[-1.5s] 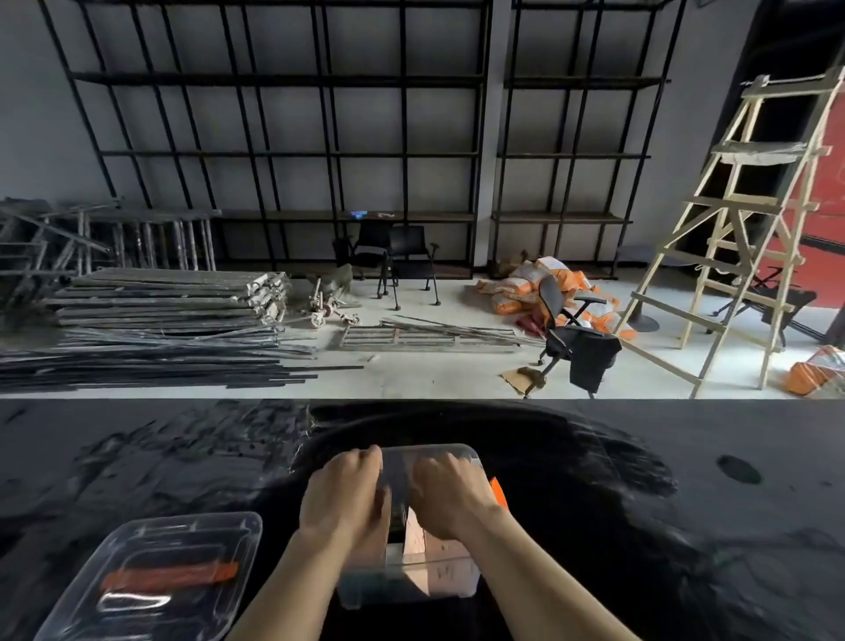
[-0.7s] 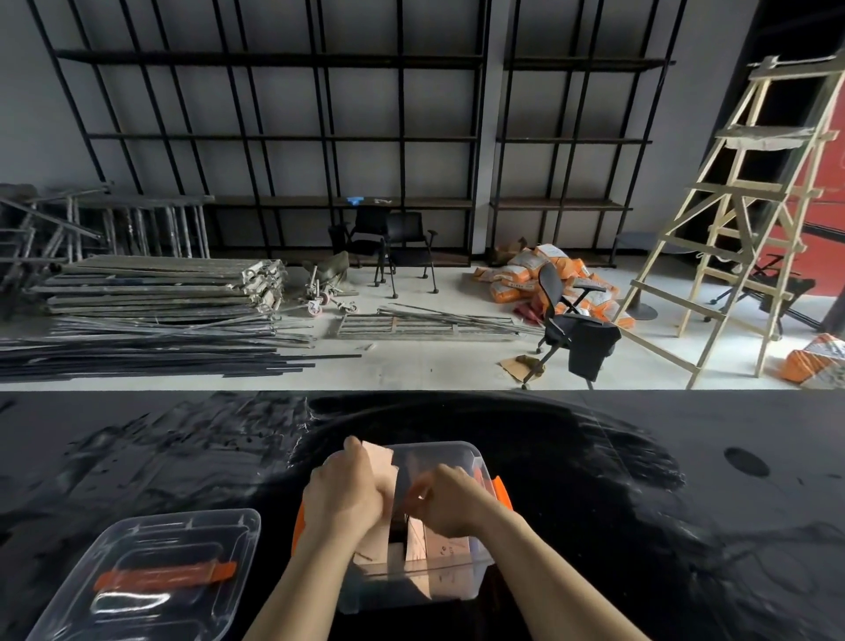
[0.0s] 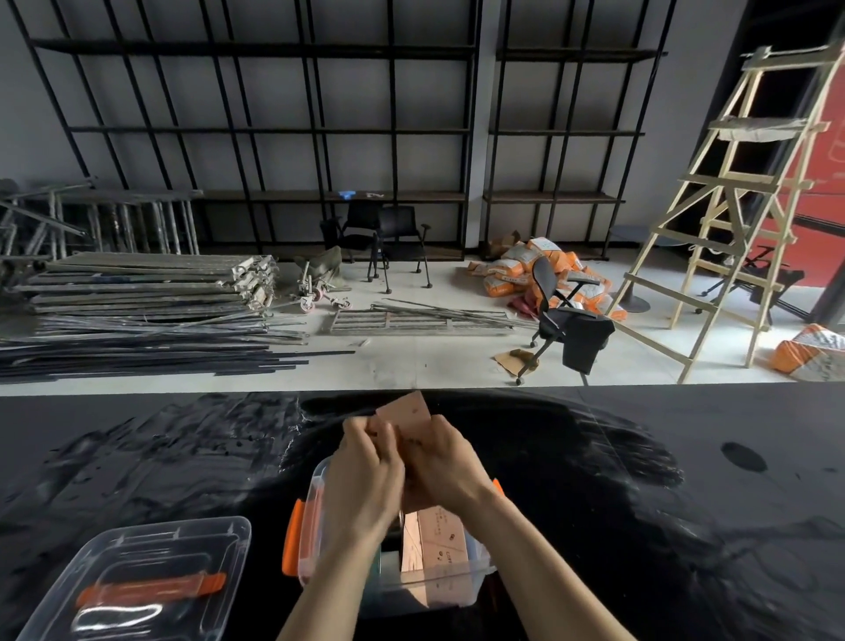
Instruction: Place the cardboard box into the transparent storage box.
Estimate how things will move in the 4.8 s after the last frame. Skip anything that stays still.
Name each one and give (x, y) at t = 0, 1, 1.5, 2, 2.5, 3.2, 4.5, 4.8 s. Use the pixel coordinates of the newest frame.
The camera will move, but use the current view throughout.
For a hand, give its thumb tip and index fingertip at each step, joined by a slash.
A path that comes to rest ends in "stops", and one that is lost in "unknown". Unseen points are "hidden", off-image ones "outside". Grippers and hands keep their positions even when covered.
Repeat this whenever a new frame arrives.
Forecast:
stack of flat brown cardboard boxes: (409, 447) (447, 445) (473, 450) (448, 444) (452, 458) (423, 464) (428, 430) (435, 429)
left hand: (383, 419)/(377, 429) (431, 445)/(432, 442) (464, 536)/(450, 533) (422, 440)/(406, 399) (397, 499)/(419, 490) (424, 437)/(414, 444) (374, 382)/(390, 377) (396, 366)/(389, 372)
right hand: (411, 439)/(405, 438) (441, 436)/(444, 443) (470, 436)/(471, 437) (450, 438)/(449, 445) (448, 444)/(447, 450) (424, 464)/(423, 450) (462, 382)/(448, 429) (480, 413)/(465, 436)

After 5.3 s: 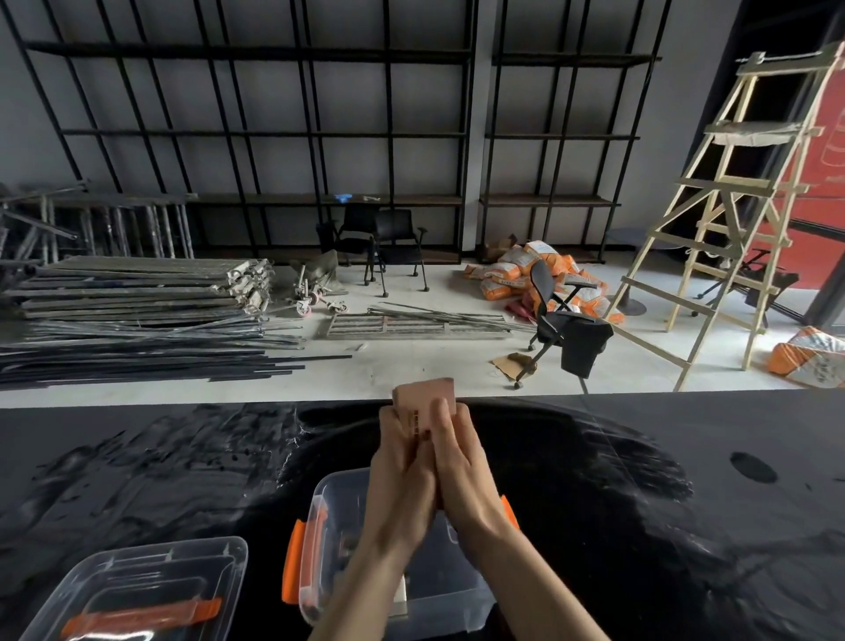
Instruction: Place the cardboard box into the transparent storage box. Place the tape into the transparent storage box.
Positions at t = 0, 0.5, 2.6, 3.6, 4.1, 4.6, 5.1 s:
stack of flat brown cardboard boxes: (425, 426) (422, 502) (439, 557) stops
roll of clear tape: (400, 546) (400, 546) (400, 546) (400, 546) (400, 546) (400, 546) (372, 563)
left hand: (420, 428)/(421, 424) (420, 481)/(420, 479) (450, 563)/(458, 559) (360, 544)/(432, 508) (382, 522)/(372, 513) (323, 489)/(319, 456) (311, 495)/(316, 479)
right hand: (447, 401)/(419, 413) (489, 428)/(490, 426) (466, 485)/(460, 455) (473, 511)/(465, 465) (470, 510)/(463, 486) (391, 548)/(390, 514) (368, 590)/(388, 531)

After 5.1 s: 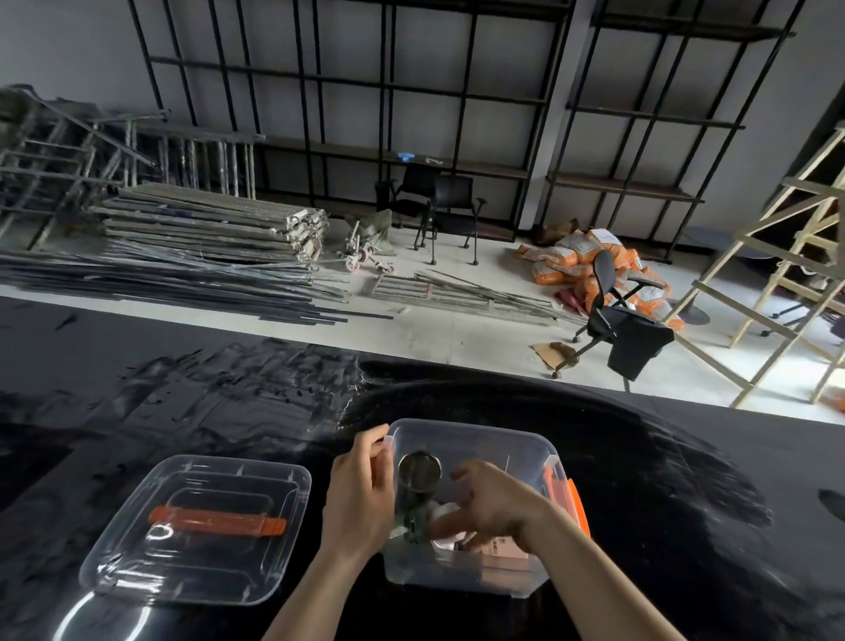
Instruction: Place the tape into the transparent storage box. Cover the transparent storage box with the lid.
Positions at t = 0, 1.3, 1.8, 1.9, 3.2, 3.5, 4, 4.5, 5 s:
clear lid with orange handle: (206, 526) (206, 526) (204, 529) (193, 519) (500, 381) (479, 456) (476, 492) (476, 472) (478, 472)
left hand: (387, 443)/(390, 429) (214, 439)/(204, 421) (133, 500)/(107, 509) (121, 485)/(113, 520) (395, 339)/(398, 338) (405, 428)/(391, 391) (407, 469)/(397, 437) (404, 441)/(369, 421) (401, 430)/(368, 414)
right hand: (433, 545)/(449, 492) (274, 431)/(277, 449) (249, 503)/(278, 508) (246, 486)/(266, 494) (594, 360)/(597, 362) (544, 434)/(551, 428) (550, 479)/(589, 468) (555, 460)/(578, 444) (560, 442)/(563, 442)

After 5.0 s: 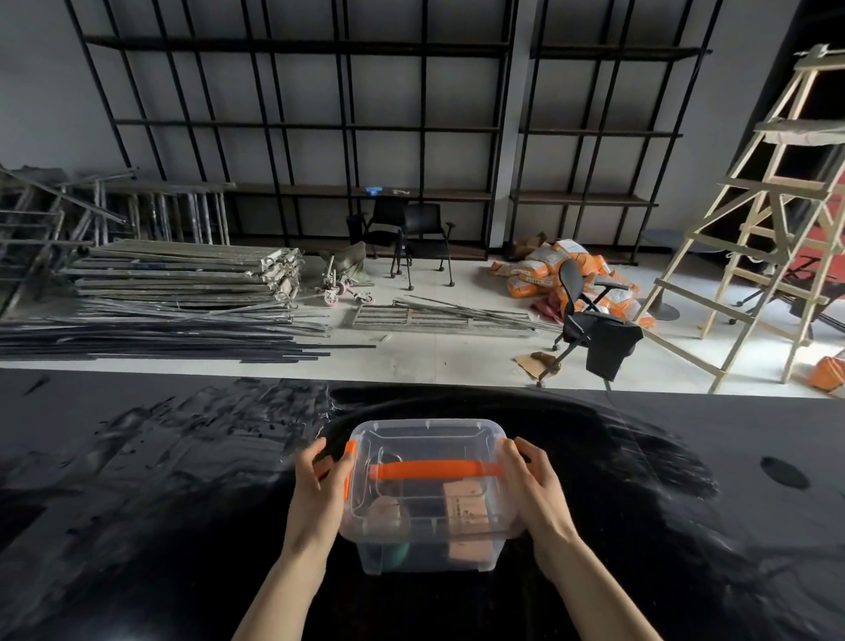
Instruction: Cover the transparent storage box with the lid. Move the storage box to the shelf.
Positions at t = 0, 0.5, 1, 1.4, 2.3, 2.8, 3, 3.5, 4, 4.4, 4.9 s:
transparent storage box with orange latches: (428, 505) (477, 488) (807, 602) outside hidden hidden hidden hidden hidden hidden hidden
clear lid with orange handle: (428, 474) (482, 460) (825, 570) outside hidden hidden hidden hidden hidden hidden hidden
stack of flat brown cardboard boxes: (467, 513) (467, 513) outside outside hidden hidden hidden hidden hidden hidden hidden
roll of clear tape: (385, 517) (385, 517) (714, 566) outside hidden hidden hidden hidden hidden hidden hidden
left hand: (355, 444)/(328, 435) (419, 454)/(408, 429) (728, 512)/(709, 469) outside unknown
right hand: (500, 438)/(510, 440) (542, 442)/(549, 436) outside unknown

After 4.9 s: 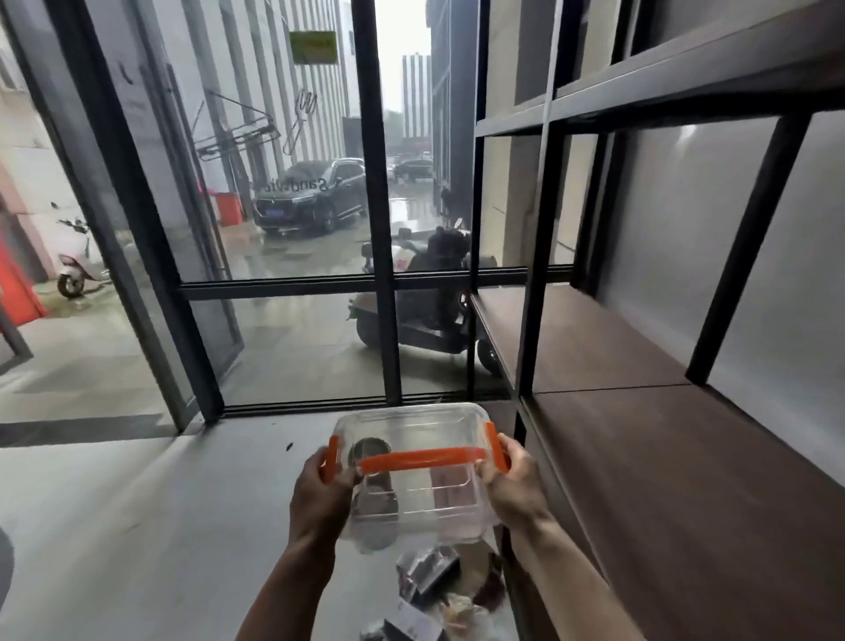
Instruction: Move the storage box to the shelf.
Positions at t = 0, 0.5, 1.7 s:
transparent storage box with orange latches: (415, 481) (601, 428) (712, 561)
clear lid with orange handle: (415, 463) (606, 417) (724, 558)
stack of flat brown cardboard boxes: (456, 494) (629, 448) (725, 593)
roll of clear tape: (374, 500) (564, 421) (672, 531)
left hand: (362, 463)/(336, 444) (549, 406)/(553, 389) (664, 505)/(674, 501)
right hand: (477, 453)/(494, 432) (668, 437)/(685, 439) (760, 633)/outside

